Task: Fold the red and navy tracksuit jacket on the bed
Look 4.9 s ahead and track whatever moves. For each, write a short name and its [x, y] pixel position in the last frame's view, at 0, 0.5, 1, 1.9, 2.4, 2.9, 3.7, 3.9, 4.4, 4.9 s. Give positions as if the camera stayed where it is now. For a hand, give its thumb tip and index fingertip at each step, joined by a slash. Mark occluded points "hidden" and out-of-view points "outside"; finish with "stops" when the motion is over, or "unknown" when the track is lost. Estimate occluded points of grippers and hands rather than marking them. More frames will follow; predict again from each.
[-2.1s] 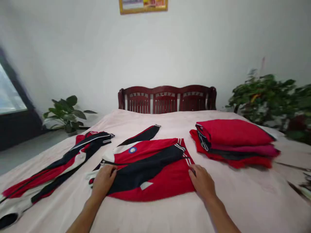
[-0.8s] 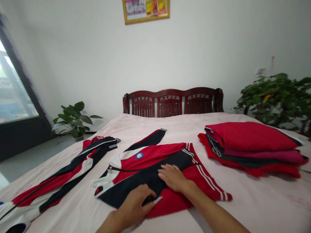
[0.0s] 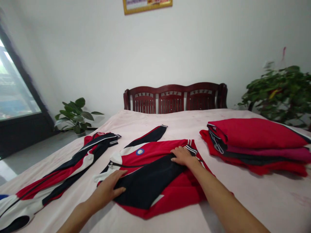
red and navy tracksuit jacket: [155, 173] [156, 174] [157, 173] [157, 164] [157, 164] [157, 164] [160, 179] [163, 175] stops
left hand: [122, 188]/[128, 174] [112, 194]/[115, 189] [111, 187]/[109, 187] [111, 175]/[112, 174] [109, 177]/[113, 176] [102, 187]/[111, 180] [103, 196]/[114, 195] [136, 186]/[147, 187] [178, 204]/[184, 186] [163, 163]/[167, 160]
right hand: [173, 159]/[171, 154] [177, 156]/[177, 157] [214, 207]/[207, 196] [195, 149]/[193, 149] [208, 172]/[199, 168] [222, 187]/[206, 178] [224, 213]/[207, 199] [192, 162]/[191, 167] [177, 146]/[175, 148] [177, 148]/[176, 144]

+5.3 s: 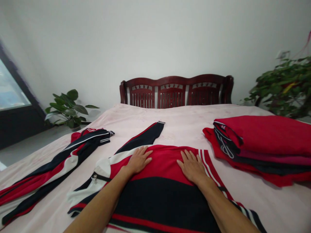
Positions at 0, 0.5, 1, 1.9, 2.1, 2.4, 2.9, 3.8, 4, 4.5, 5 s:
red and navy tracksuit jacket: [162, 183] [162, 183] [158, 182] [156, 181] [154, 184] [154, 185] [152, 188] [149, 188] [146, 187] [144, 188] [148, 192]
left hand: [151, 159]/[152, 152] [149, 162]/[150, 154] [135, 156]/[138, 155] [120, 154]/[126, 150] [119, 154]/[122, 154] [119, 160]/[123, 156] [114, 169]/[121, 165] [127, 147]/[124, 152] [126, 146]/[125, 152] [120, 147]/[118, 154] [140, 168]/[141, 157]
right hand: [178, 161]/[182, 153] [175, 160]/[176, 151] [183, 156]/[183, 153] [186, 152]/[181, 151] [190, 161]/[184, 161] [187, 168]/[178, 158] [189, 173]/[178, 169] [160, 150]/[159, 149] [153, 144]/[155, 145] [152, 139]/[152, 141] [153, 155]/[151, 156]

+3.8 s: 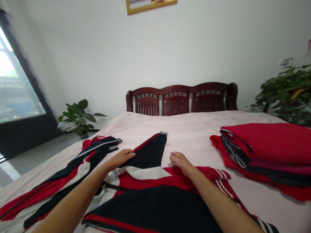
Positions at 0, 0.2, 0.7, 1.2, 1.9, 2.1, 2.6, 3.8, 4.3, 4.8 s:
red and navy tracksuit jacket: [160, 195] [157, 195] [155, 196] [159, 199] [159, 199] [161, 197] [167, 196] [167, 200] [168, 201] [169, 202]
left hand: [136, 153]/[134, 158] [136, 153]/[134, 158] [130, 154]/[128, 160] [149, 175]/[150, 164] [143, 179]/[146, 178] [135, 175]/[136, 180] [131, 180]/[132, 179] [121, 169]/[123, 169] [119, 171]/[120, 173] [117, 169]/[122, 169]
right hand: [168, 157]/[167, 156] [161, 151]/[162, 152] [159, 146]/[159, 148] [161, 162]/[159, 163] unknown

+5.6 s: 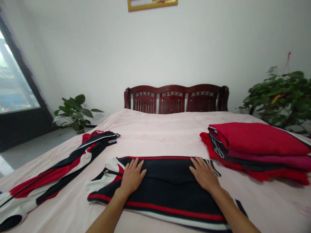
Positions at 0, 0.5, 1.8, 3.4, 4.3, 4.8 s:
left hand: [144, 170]/[143, 161] [142, 169]/[141, 161] [138, 179]/[139, 177] [108, 167]/[102, 169] [106, 164]/[103, 160] [124, 173]/[131, 167]
right hand: [192, 167]/[192, 159] [192, 167]/[192, 159] [198, 182]/[199, 184] [195, 183]/[194, 174] [219, 173]/[212, 170] [216, 178]/[216, 177]

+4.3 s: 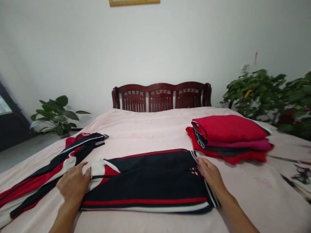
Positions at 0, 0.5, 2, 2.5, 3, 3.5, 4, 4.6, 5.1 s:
left hand: [91, 166]/[88, 162] [112, 173]/[119, 166] [137, 162]/[138, 162] [132, 164]/[134, 164] [128, 166]/[133, 163] stops
right hand: [199, 161]/[194, 160] [198, 166]/[198, 165] [186, 163]/[185, 166] [194, 163]/[191, 164] [200, 162]/[197, 163] [198, 162]/[196, 163] [199, 162]/[197, 162] [200, 162]/[199, 162] [202, 164]/[201, 167]

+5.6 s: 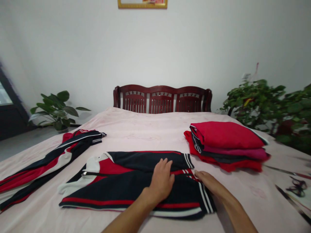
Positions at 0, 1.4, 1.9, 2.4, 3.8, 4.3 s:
red and navy tracksuit jacket: [143, 181] [122, 182] [123, 178] [150, 179] [148, 183] [148, 183]
left hand: [171, 174]/[172, 161] [113, 165]/[119, 160] [122, 211]/[134, 181] [144, 184]/[150, 176] [139, 162]/[141, 156] [136, 166]/[139, 159]
right hand: [193, 170]/[192, 177] [132, 172]/[128, 166] [150, 158]/[152, 156] unknown

